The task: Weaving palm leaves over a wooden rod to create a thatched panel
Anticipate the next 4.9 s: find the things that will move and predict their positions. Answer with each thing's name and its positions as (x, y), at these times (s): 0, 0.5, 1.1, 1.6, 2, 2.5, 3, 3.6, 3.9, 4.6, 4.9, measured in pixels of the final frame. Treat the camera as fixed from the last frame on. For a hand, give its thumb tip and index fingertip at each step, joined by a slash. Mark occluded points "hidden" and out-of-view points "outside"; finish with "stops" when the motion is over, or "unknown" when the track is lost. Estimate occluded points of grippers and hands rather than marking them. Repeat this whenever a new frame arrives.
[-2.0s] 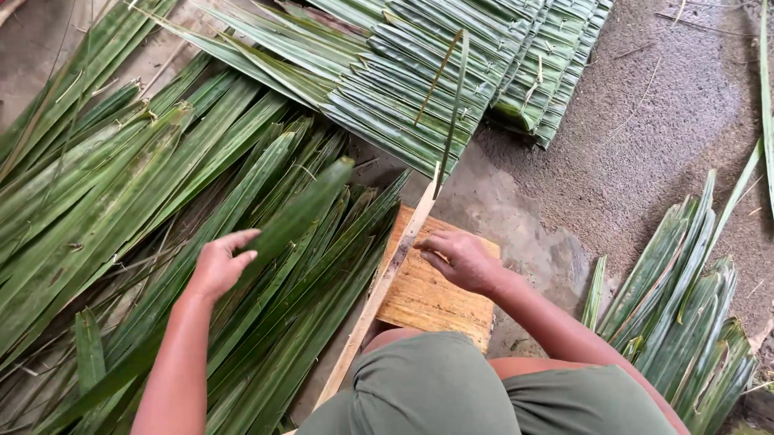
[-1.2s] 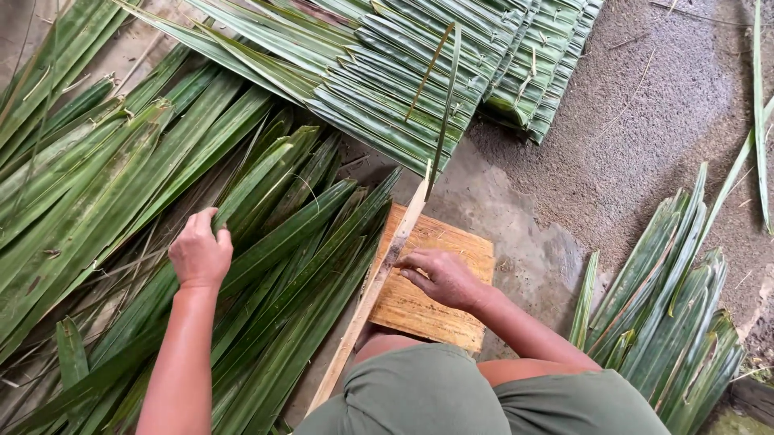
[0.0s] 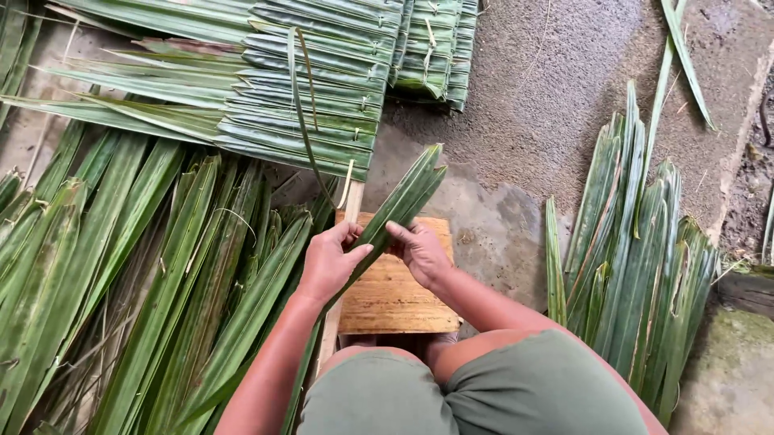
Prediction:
long green palm leaf: (360, 251) (352, 260) (483, 102) (501, 165) (506, 168) (517, 156) (383, 221) (357, 188) (352, 189) (356, 189) (358, 191)
long green palm leaf: (368, 249) (363, 262) (562, 147) (515, 167) (504, 167) (511, 163) (367, 229) (367, 194) stops
left hand: (371, 252)/(367, 238) (366, 265)/(365, 249) (483, 102)/(479, 88) (488, 176)/(488, 174) (491, 180)/(486, 178) (497, 167)/(494, 169) (320, 242)/(315, 236) (332, 195)/(323, 200) (327, 195)/(318, 201) (338, 186)/(333, 194) (348, 183)/(335, 181)
right hand: (385, 226)/(384, 220) (372, 249)/(372, 243) (567, 133)/(579, 118) (501, 143)/(510, 134) (493, 143)/(499, 135) (496, 178)/(493, 165) (405, 255)/(413, 236) (371, 206)/(379, 202) (365, 206)/(371, 199) stops

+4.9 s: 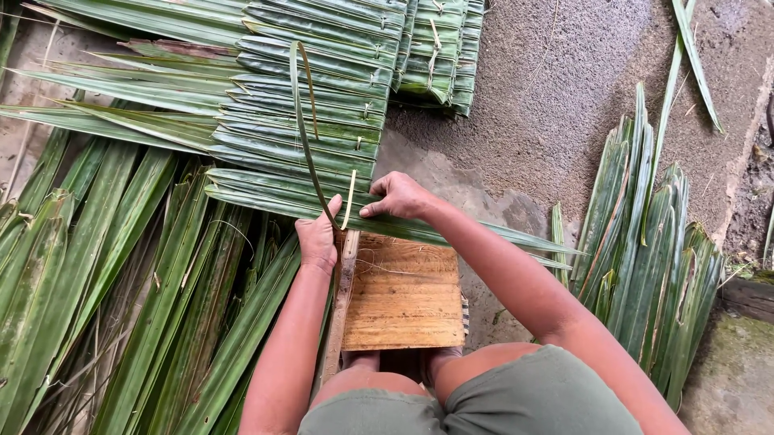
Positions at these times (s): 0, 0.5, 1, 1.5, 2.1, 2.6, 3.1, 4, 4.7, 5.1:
long green palm leaf: (363, 220) (363, 218) (366, 218) (364, 217) (366, 216) (343, 208) (328, 207) (281, 204) (276, 208) (274, 197)
long green palm leaf: (363, 204) (363, 203) (366, 204) (363, 205) (366, 204) (343, 196) (325, 195) (281, 190) (277, 193) (275, 185)
left hand: (348, 195)/(334, 192) (349, 193)/(332, 186) (351, 202)/(338, 198) (348, 198)/(335, 196) (344, 198)/(333, 196) (345, 193)/(335, 193) (340, 194)/(333, 205) (342, 191)/(338, 205) (336, 190)/(331, 205) (342, 177)/(337, 195)
right hand: (364, 214)/(371, 208) (365, 215)/(372, 210) (379, 214)/(379, 204) (377, 223)/(374, 210) (382, 231)/(377, 209) (359, 205)/(369, 203) (345, 199)/(349, 202) (346, 201)/(351, 202) (358, 207)/(358, 219) (363, 194)/(360, 206)

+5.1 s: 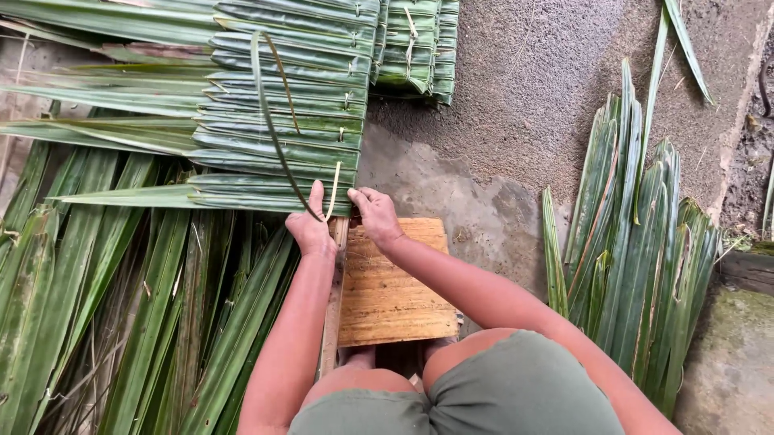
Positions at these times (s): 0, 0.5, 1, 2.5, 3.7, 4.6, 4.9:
thin stitching strip: (259, 85) (259, 85) (259, 85) (259, 85) (259, 85) (259, 85) (256, 64)
long green palm leaf: (260, 198) (262, 190) (260, 194) (256, 191) (250, 184) (256, 187) (258, 184)
long green palm leaf: (260, 186) (262, 177) (260, 179) (256, 175) (250, 171) (257, 174) (257, 171)
left hand: (326, 174)/(323, 192) (325, 177)/(324, 191) (327, 172)/(329, 200) (327, 164)/(322, 172) (313, 166)/(305, 170) (336, 162)/(326, 172) (336, 162)/(320, 166)
right hand: (351, 190)/(349, 202) (347, 194)/(349, 201) (345, 208)/(349, 200) (329, 174)/(335, 172) (327, 177)/(333, 180) (320, 125)/(315, 107) (296, 126)/(302, 119)

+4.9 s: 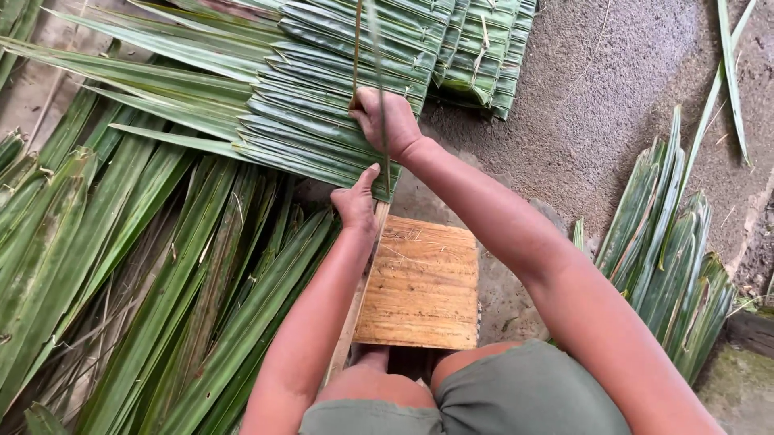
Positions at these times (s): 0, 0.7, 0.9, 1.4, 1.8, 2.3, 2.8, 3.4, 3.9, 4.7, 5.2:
thatched palm panel on wooden rod: (333, 91) (336, 87) (338, 84) (335, 86) (341, 86) (338, 76) (332, 72) (339, 81) (342, 80) (337, 81) (345, 67)
thin stitching strip: (373, 48) (480, 150) (457, 203) (350, 280) (384, 181) (355, 118) (277, 203) (311, 225) (316, 217) (347, 222) (370, 185)
long green palm leaf: (300, 166) (298, 165) (297, 164) (294, 164) (299, 167) (287, 159) (280, 161) (289, 167) (292, 164) (290, 167) (296, 166)
long green palm leaf: (302, 152) (301, 151) (301, 149) (298, 150) (303, 152) (292, 145) (286, 146) (294, 152) (298, 149) stops
left hand: (383, 157)/(363, 158) (376, 163)/(364, 167) (375, 162)/(364, 167) (374, 161)/(364, 167) (377, 163)/(370, 173) (369, 149)/(357, 167) (361, 157)/(346, 176) (386, 157)/(349, 176) (384, 150)/(346, 173) (368, 163)/(358, 175) (368, 165)/(362, 187)
right hand: (350, 114)/(358, 108) (386, 160)/(390, 156) (386, 159)/(391, 154) (385, 166)/(387, 167) (383, 165)/(391, 165) (379, 172)/(378, 163) (372, 190)/(375, 198) (370, 176)/(377, 184) (369, 177)/(380, 182) (372, 188)/(378, 177) (365, 242)/(354, 242)

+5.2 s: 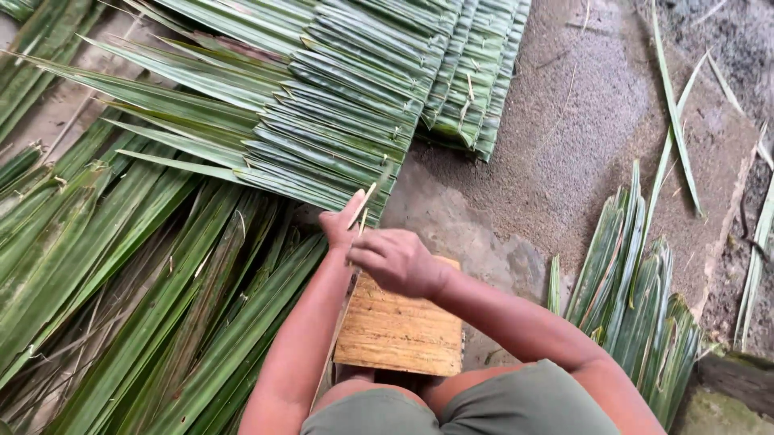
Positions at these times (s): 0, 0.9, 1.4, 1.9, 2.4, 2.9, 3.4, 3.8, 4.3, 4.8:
thatched palm panel on wooden rod: (348, 106) (330, 100) (333, 100) (335, 99) (354, 104) (355, 107) (358, 110) (358, 109) (344, 137) (344, 137)
thin stitching strip: (369, 199) (359, 157) (364, 185) (356, 167) (361, 171) (369, 150) (305, 114) (354, 112) (387, 125) (387, 125)
long green palm leaf: (296, 190) (280, 182) (279, 182) (282, 180) (305, 181) stops
long green palm leaf: (301, 175) (285, 168) (285, 168) (288, 166) (309, 169) stops
left hand: (363, 194)/(355, 213) (361, 172)/(343, 183) (355, 179)/(345, 202) (361, 185)/(351, 194) (379, 180)/(373, 192) (375, 187)/(367, 195) (384, 185)/(372, 200) (379, 185)/(372, 196) (263, 290)/(257, 284) (274, 311)/(258, 295)
right hand: (359, 255)/(348, 255) (350, 151)/(351, 151) (335, 173)/(340, 165) (366, 174)/(365, 165) (374, 211)/(372, 207) (376, 236)/(378, 223) (366, 226)/(373, 250) (374, 237)/(372, 254) (394, 253)/(393, 233) (384, 266)/(378, 263)

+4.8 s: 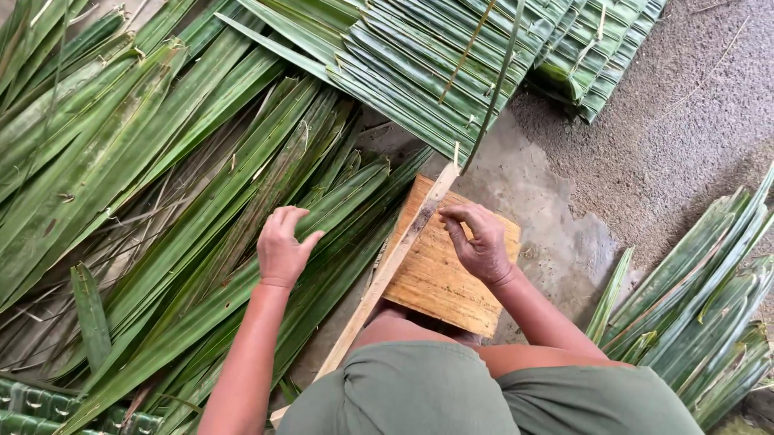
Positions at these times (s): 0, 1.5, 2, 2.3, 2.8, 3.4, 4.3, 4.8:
narrow green palm leaf: hidden (357, 298) (360, 293) (379, 287) (414, 226) (584, 237) (444, 198) (449, 212)
green palm leaf: hidden hidden (293, 293) (311, 277) (405, 232) (565, 236) (403, 208) (412, 222)
left hand: (319, 235)/(306, 215) (334, 303)/(340, 305) (335, 267)/(328, 243) (353, 254)/(364, 247) (440, 230)/(435, 227) (369, 183)/(374, 170) (397, 180)/(397, 165) (361, 181)/(368, 170)
right hand: (444, 217)/(439, 212) (401, 284)/(386, 256) (410, 275)/(408, 264) (395, 277)/(393, 267) (371, 281)/(374, 266) (600, 253)/(596, 214) (447, 216)/(454, 184) (457, 223)/(450, 202)

